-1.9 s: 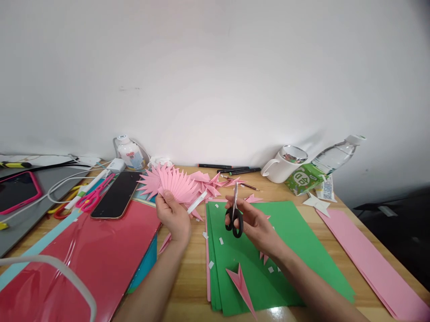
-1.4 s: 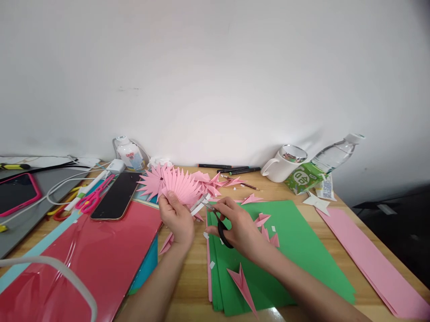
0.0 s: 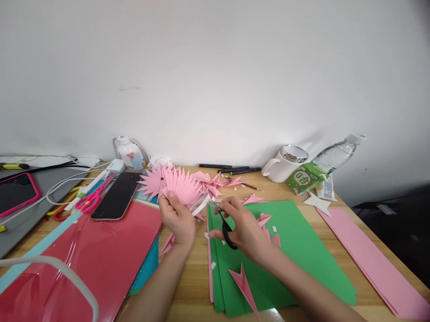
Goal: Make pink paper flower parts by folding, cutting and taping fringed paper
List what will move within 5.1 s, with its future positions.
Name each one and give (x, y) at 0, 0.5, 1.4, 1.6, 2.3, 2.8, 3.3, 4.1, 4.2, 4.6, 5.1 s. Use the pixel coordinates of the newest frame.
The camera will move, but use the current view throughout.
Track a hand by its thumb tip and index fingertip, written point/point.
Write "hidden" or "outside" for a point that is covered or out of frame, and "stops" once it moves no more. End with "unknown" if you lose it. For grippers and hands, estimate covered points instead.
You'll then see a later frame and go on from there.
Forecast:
black-handled scissors: (224, 224) (215, 223) (219, 218) (222, 215) (216, 224) (215, 225) (215, 225) (216, 224) (216, 224) (220, 224) (246, 223)
partly assembled pink paper flower: (181, 187) (182, 186) (184, 187) (184, 186) (179, 185) (179, 186) (180, 186) (180, 186) (180, 186) (181, 185) (195, 187)
thin white tape roll: (200, 206) (201, 207) (201, 207) (202, 208) (197, 205) (197, 205) (198, 205) (199, 206) (199, 205) (200, 207) (206, 215)
left hand: (170, 191)/(176, 197) (171, 191)/(177, 201) (173, 191)/(179, 201) (173, 192)/(178, 201) (166, 192)/(173, 203) (167, 193)/(173, 202) (169, 193)/(175, 201) (169, 192)/(176, 203) (169, 193)/(175, 203) (172, 191)/(177, 199) (187, 191)/(187, 197)
right hand: (211, 228)/(217, 215) (204, 234)/(206, 211) (214, 218)/(212, 213) (223, 208)/(221, 206) (209, 228)/(208, 212) (208, 226)/(209, 217) (209, 229)/(210, 217) (210, 224)/(210, 220) (210, 223)/(210, 220) (219, 219)/(218, 226) (253, 227)/(241, 214)

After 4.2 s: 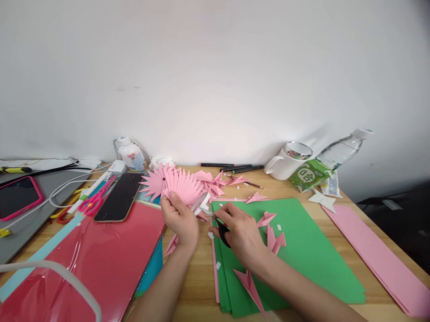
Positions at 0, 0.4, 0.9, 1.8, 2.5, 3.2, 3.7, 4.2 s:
black-handled scissors: (220, 224) (224, 224) (250, 222) (241, 221) stops
partly assembled pink paper flower: (182, 186) (183, 186) (197, 187) (201, 186) (203, 187) (211, 189) (220, 196) (223, 196)
thin white tape roll: (202, 206) (203, 207) (210, 216) (212, 221) (211, 221) (212, 222) (217, 218) (219, 215)
left hand: (171, 193)/(178, 204) (174, 192)/(179, 200) (190, 192)/(189, 197) (192, 188)/(192, 197) (195, 186)/(196, 195) (202, 191)/(202, 201) (212, 202)/(212, 189) (214, 207)/(228, 199)
right hand: (214, 223)/(213, 220) (223, 219)/(222, 226) (257, 226)/(245, 213) (233, 208)/(231, 212) (231, 208)/(230, 209) (238, 193)/(239, 196) (235, 191)/(226, 185) (240, 191)/(235, 192)

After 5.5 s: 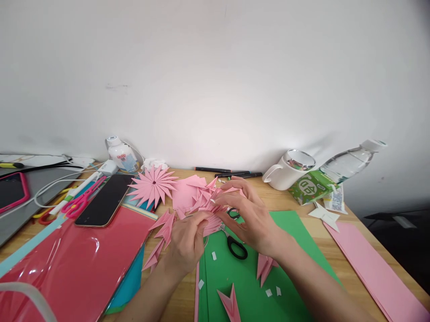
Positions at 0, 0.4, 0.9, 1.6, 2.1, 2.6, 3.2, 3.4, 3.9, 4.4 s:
partly assembled pink paper flower: (210, 219) (210, 217) (213, 216) (214, 211) (216, 212) (216, 213) (215, 210) (215, 211) (213, 208) (214, 206)
thin white tape roll: (198, 232) (199, 231) (195, 228) (191, 225) stops
left hand: (203, 223)/(213, 215) (203, 222)/(214, 215) (202, 222)/(215, 220) (204, 226)/(216, 220) (207, 228)/(218, 221) (210, 229)/(220, 222) (206, 226)/(218, 219) (206, 226)/(218, 221) stops
right hand: (224, 209)/(213, 206) (226, 208)/(215, 209) (224, 208)/(221, 212) (221, 209)/(221, 217) (222, 212)/(226, 220) (225, 210)/(223, 217) (222, 209)/(222, 214) (224, 207)/(220, 213) (219, 211)/(220, 222) (220, 209)/(220, 219)

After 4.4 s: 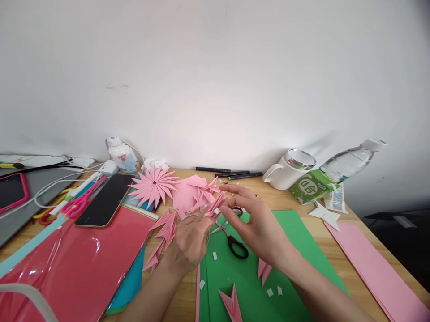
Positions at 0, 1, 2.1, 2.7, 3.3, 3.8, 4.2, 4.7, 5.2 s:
partly assembled pink paper flower: (215, 206) (214, 206) (215, 205) (213, 204) (214, 205) (212, 206) (214, 208) (214, 224) (214, 223)
right hand: (221, 208)/(221, 219) (216, 211)/(216, 219) (221, 212)/(221, 221) (220, 212)/(219, 220) (218, 212)/(215, 220) (217, 214)/(213, 220) (219, 215)/(218, 222) (221, 212)/(219, 218) (226, 217)/(214, 223)

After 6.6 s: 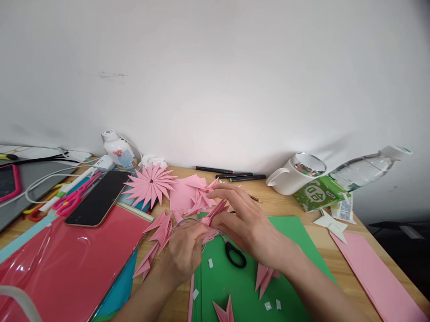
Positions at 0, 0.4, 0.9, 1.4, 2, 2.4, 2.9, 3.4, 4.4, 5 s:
partly assembled pink paper flower: (213, 220) (216, 221) (211, 229) (218, 235) (219, 236) stops
left hand: (201, 234)/(212, 231) (202, 238)/(217, 232) (203, 241)/(219, 238) (208, 240)/(221, 240) (207, 239)/(221, 241) (208, 239)/(221, 241) (210, 240)/(227, 240) (211, 240)/(226, 242) (211, 239)/(220, 241) (209, 237)/(220, 242)
right hand: (218, 219)/(216, 228) (224, 225)/(221, 233) (222, 224)/(224, 236) (222, 227)/(226, 234) (222, 229)/(226, 233) (222, 228)/(226, 234) (223, 230)/(229, 236) (225, 231)/(230, 238) (223, 228)/(226, 233) (224, 228)/(227, 233)

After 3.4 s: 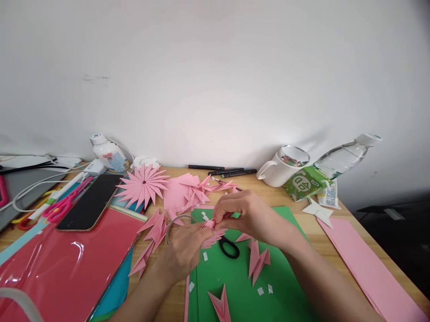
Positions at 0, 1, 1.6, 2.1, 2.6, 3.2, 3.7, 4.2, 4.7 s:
partly assembled pink paper flower: (212, 231) (211, 229) (211, 230) (210, 230) (210, 229) (206, 225) stops
left hand: (202, 233)/(216, 235) (202, 233)/(210, 234) (200, 231)/(210, 235) (200, 229)/(209, 235) (198, 229)/(208, 233) (196, 226)/(208, 232) (196, 228)/(208, 232) (197, 226)/(205, 228) (196, 221)/(198, 205)
right hand: (214, 224)/(219, 230) (213, 221)/(216, 226) (214, 221)/(216, 226) (215, 217)/(216, 224) (216, 217)/(215, 225) (210, 219)/(212, 227) (214, 215)/(215, 229) (230, 236)/(233, 239) (210, 222)/(198, 192)

